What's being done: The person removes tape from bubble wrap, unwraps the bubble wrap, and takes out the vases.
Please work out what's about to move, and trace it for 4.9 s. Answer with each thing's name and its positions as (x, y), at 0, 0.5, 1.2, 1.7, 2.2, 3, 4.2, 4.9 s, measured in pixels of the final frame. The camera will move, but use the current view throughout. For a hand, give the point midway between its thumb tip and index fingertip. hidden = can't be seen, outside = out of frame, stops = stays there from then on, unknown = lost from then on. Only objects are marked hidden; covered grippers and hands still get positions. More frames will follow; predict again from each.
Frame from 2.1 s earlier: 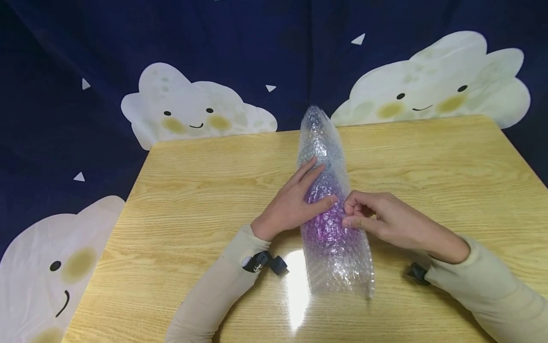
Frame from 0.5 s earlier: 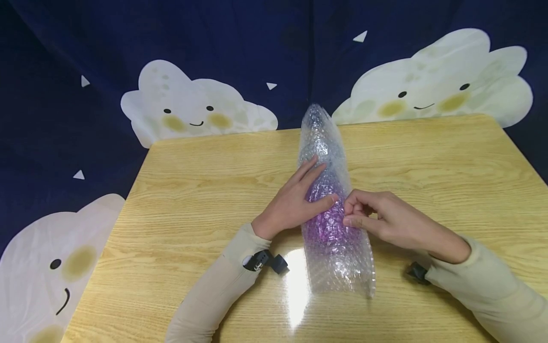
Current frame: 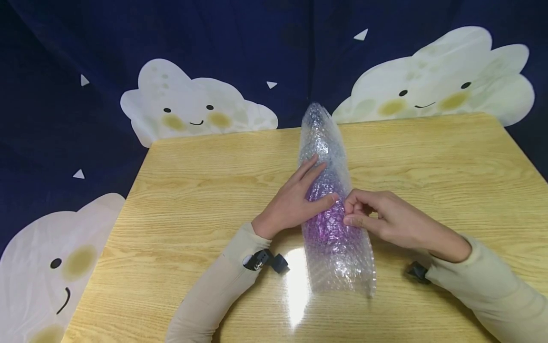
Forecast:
right hand: (349, 220) (350, 220) (350, 220) (350, 220) (350, 220) (352, 218) (359, 216) (364, 210)

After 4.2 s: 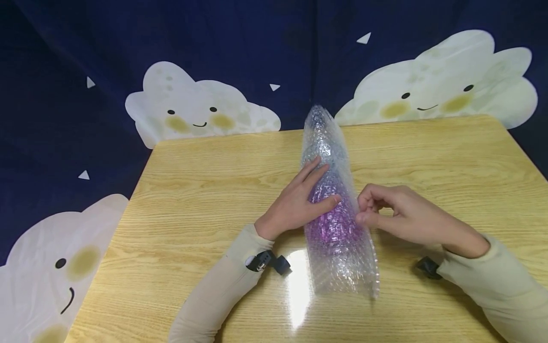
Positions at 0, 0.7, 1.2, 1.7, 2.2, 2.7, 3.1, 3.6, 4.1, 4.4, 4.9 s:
right hand: (362, 218) (367, 212) (368, 205) (366, 200) (358, 198) (355, 196) (354, 191) (353, 188) (350, 183) (346, 179) (344, 170)

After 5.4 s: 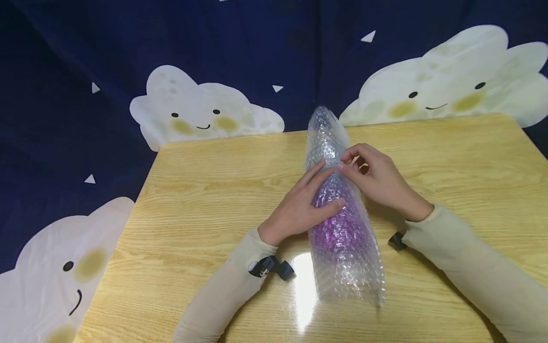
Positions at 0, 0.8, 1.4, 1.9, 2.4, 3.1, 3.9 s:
left hand: (341, 184) (341, 184) (340, 177) (333, 156) (338, 156) stops

